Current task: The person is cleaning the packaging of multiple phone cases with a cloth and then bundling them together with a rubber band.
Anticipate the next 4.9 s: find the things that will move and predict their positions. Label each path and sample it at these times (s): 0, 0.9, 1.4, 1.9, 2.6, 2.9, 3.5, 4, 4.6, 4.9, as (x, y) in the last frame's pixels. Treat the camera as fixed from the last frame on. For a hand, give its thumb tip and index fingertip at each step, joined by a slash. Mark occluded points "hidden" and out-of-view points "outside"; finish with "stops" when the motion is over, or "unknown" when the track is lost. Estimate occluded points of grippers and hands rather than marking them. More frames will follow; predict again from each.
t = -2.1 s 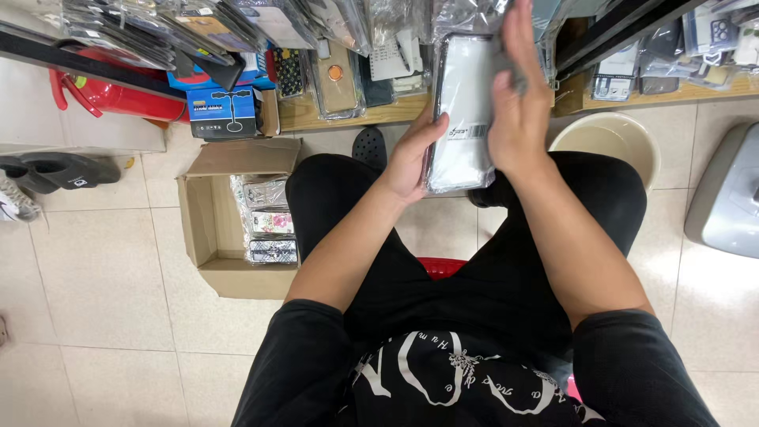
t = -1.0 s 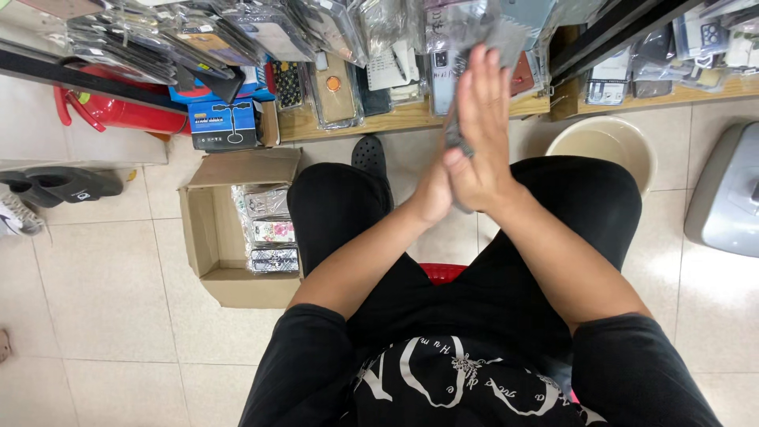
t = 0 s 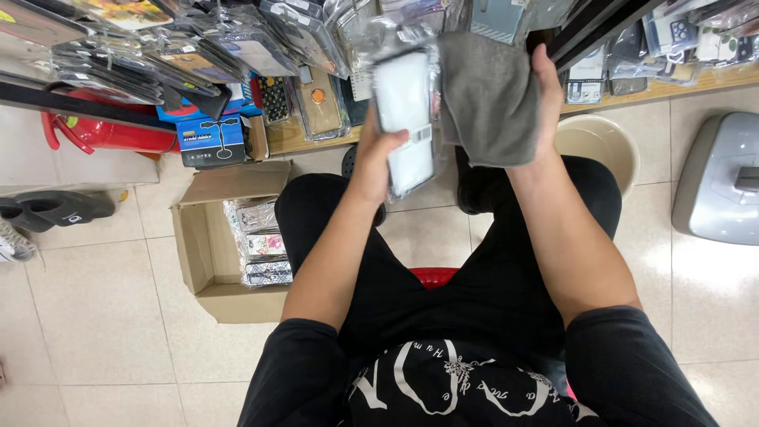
gray cleaning cloth: (489, 97) (491, 49) (405, 117) (444, 105) (421, 109) (457, 117) (539, 51) (529, 53) (488, 44) (463, 58)
black-edged phone case in plastic sleeve: (406, 119) (392, 105) (390, 123) (425, 132) (403, 125) (419, 141) (302, 126) (302, 123) (318, 100) (318, 100)
left hand: (406, 136)/(399, 89) (389, 128)/(387, 81) (416, 154)/(427, 102) (425, 151)/(443, 115) (413, 147)/(421, 139) (423, 143)/(426, 118) (244, 111)/(270, 49) (296, 105)/(290, 106) (362, 96)/(357, 75) (457, 90)/(441, 49)
right hand: (539, 50)/(484, 39) (489, 89)/(491, 44) (384, 187)/(368, 150) (446, 109)/(424, 90) (413, 126)/(393, 103) (476, 67)/(455, 80) (612, 16)/(580, 3) (591, 24)/(561, 15) (553, 11)/(503, 18) (462, 75)/(465, 57)

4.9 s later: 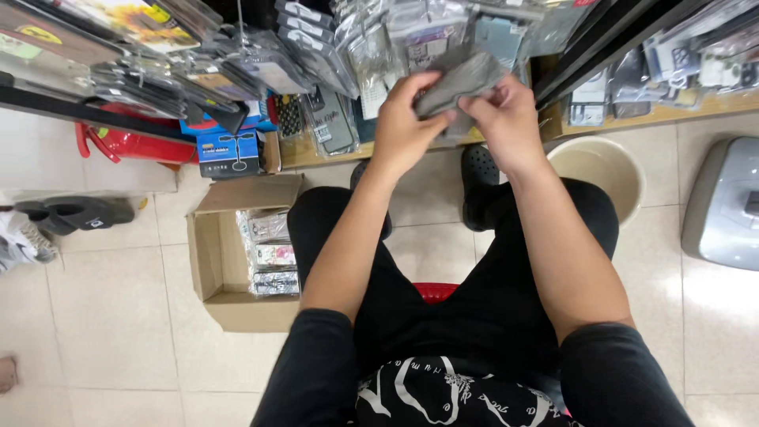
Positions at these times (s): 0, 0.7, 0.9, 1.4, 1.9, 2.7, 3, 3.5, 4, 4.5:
gray cleaning cloth: (460, 85) (415, 116) (405, 123) (413, 126) (424, 123) (444, 98) (427, 59) (433, 116) (426, 102) (426, 110)
left hand: (454, 114)/(440, 77) (355, 82)/(357, 87) (339, 77)/(340, 77) (422, 113)/(418, 100) (361, 116)/(358, 97) (388, 120)/(387, 93) (360, 113)/(345, 100) (333, 94)/(330, 88) (329, 94)/(327, 83) (326, 92)/(331, 81)
right hand: (459, 101)/(462, 84) (455, 154)/(461, 71) (464, 157)/(452, 94) (402, 154)/(418, 120) (503, 90)/(495, 76) (496, 93)/(522, 33) (520, 88)/(619, 0) (520, 78)/(531, 67) (534, 65)/(545, 59) (532, 63)/(549, 64)

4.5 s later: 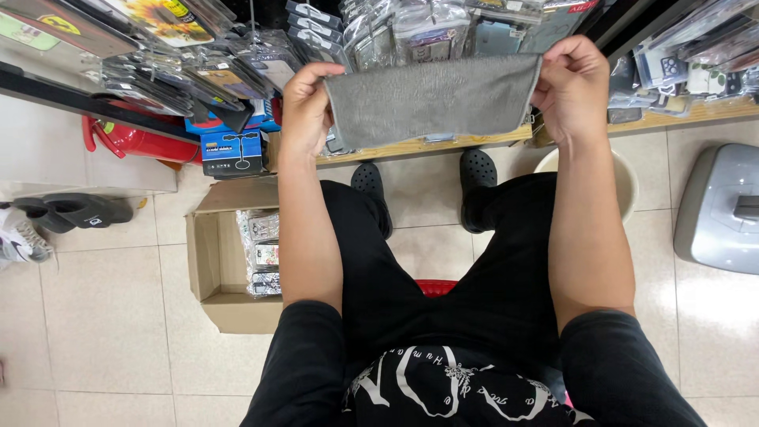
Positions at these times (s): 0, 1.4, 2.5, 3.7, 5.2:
gray cleaning cloth: (432, 102) (441, 65) (439, 87) (427, 101) (423, 118)
left hand: (335, 83)/(341, 72) (345, 72)/(342, 62) (393, 87)/(389, 80) (444, 116)/(431, 91) (375, 80)/(382, 90)
right hand: (533, 59)/(550, 60) (539, 46)/(557, 43) (488, 71)/(491, 71) (441, 111)/(438, 100) (450, 111)/(439, 106)

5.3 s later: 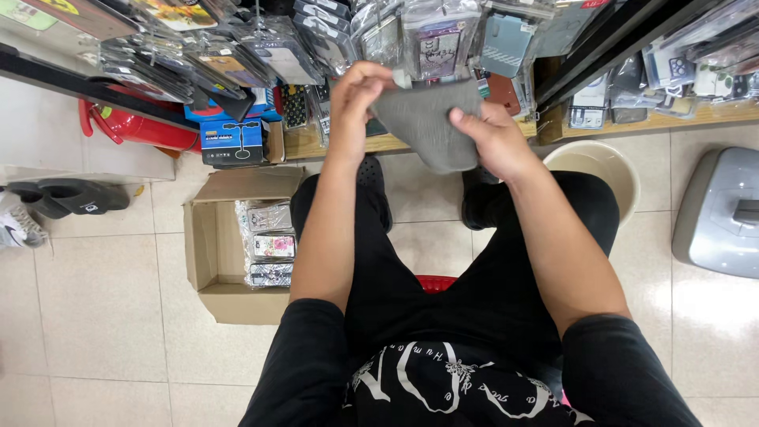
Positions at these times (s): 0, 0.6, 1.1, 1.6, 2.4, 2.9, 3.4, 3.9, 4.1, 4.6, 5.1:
gray cleaning cloth: (429, 121) (437, 119) (446, 100) (559, 52) (569, 47) (592, 52) (493, 83) (429, 114) (417, 141) (477, 167) (414, 163)
light blue packaged phone case with red label: (443, 106) (443, 106) (443, 106) (443, 106) (444, 102) (478, 114) (382, 91) (425, 119) (418, 117) (407, 135) (409, 149)
left hand: (381, 84)/(390, 82) (390, 84)/(384, 107) (407, 53)/(412, 71) (437, 132)/(421, 134) (434, 136)/(422, 130) (456, 171)/(451, 123) (379, 124)/(388, 77) (415, 173)/(436, 158) (395, 164)/(408, 161) (395, 143)/(399, 101) (360, 141)/(399, 132)
right hand: (454, 116)/(444, 116) (501, 134)/(472, 113) (483, 94)/(459, 88) (614, 37)/(585, 20) (630, 28)/(598, 14) (631, 41)/(611, 37) (520, 90)/(516, 83) (406, 182)/(396, 109) (399, 201)/(388, 135) (502, 173)/(496, 182) (389, 224)/(380, 162)

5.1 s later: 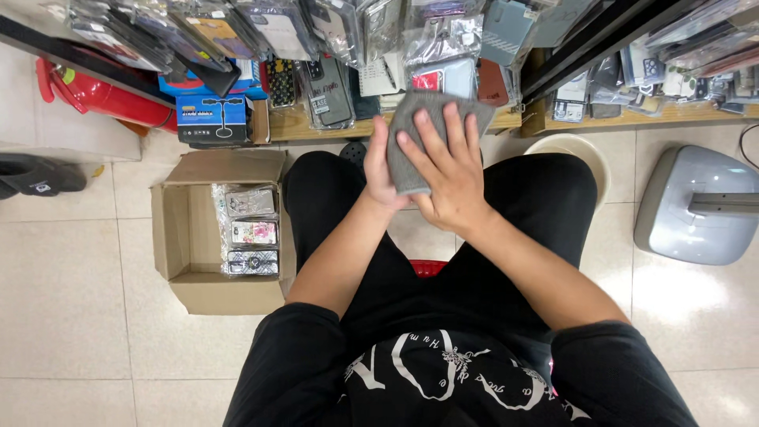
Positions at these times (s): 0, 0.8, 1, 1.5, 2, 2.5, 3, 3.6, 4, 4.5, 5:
gray cleaning cloth: (434, 136) (482, 104) (444, 109) (440, 128) (480, 162) (429, 139) (416, 162) (473, 109) (467, 112) (422, 154) (437, 138)
light blue packaged phone case with red label: (439, 119) (446, 129) (435, 129) (425, 124) (409, 109) (420, 111) (401, 96) (445, 135) (437, 146) (413, 113) (425, 117)
left hand: (378, 112)/(420, 104) (445, 132)/(448, 96) (436, 140)/(441, 99) (409, 109)/(413, 82) (404, 94)/(405, 64) (389, 94)/(410, 80) (372, 78)/(397, 61) (446, 115)/(458, 78) (432, 106)/(460, 96) (399, 94)/(411, 63) (409, 100)/(446, 77)
right hand: (407, 198)/(398, 135) (470, 167)/(455, 107) (419, 158)/(409, 112) (438, 160)/(435, 121) (501, 157)/(498, 182) (403, 188)/(403, 144) (408, 202)/(394, 165) (477, 138)/(477, 92) (461, 142)/(457, 91) (426, 185)/(408, 143) (438, 162)/(423, 118)

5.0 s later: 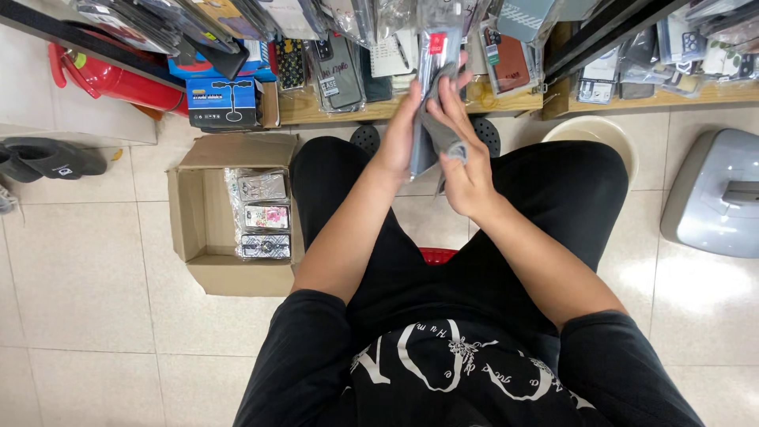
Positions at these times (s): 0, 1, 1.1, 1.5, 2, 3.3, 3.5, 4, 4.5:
gray cleaning cloth: (444, 125) (509, 81) (505, 82) (464, 112) (517, 84) (475, 103) (497, 96) (474, 110) (490, 94)
light blue packaged phone case with red label: (433, 101) (425, 86) (447, 95) (400, 71) (418, 68) (377, 73) (413, 85) (395, 75) (418, 114)
left hand: (415, 83)/(457, 57) (428, 96)/(429, 70) (452, 110)/(441, 117) (406, 81)/(396, 49) (434, 83)/(417, 58) (410, 75)/(386, 53) (437, 93)/(411, 63) (425, 87)/(404, 68) (456, 108)/(467, 90)
right hand: (444, 150)/(429, 103) (513, 69)/(509, 56) (514, 106)/(523, 33) (458, 131)/(455, 81) (528, 78)/(500, 81) (503, 103)/(484, 97) (517, 99)/(498, 98) (498, 103)/(480, 112) (479, 132)/(485, 91)

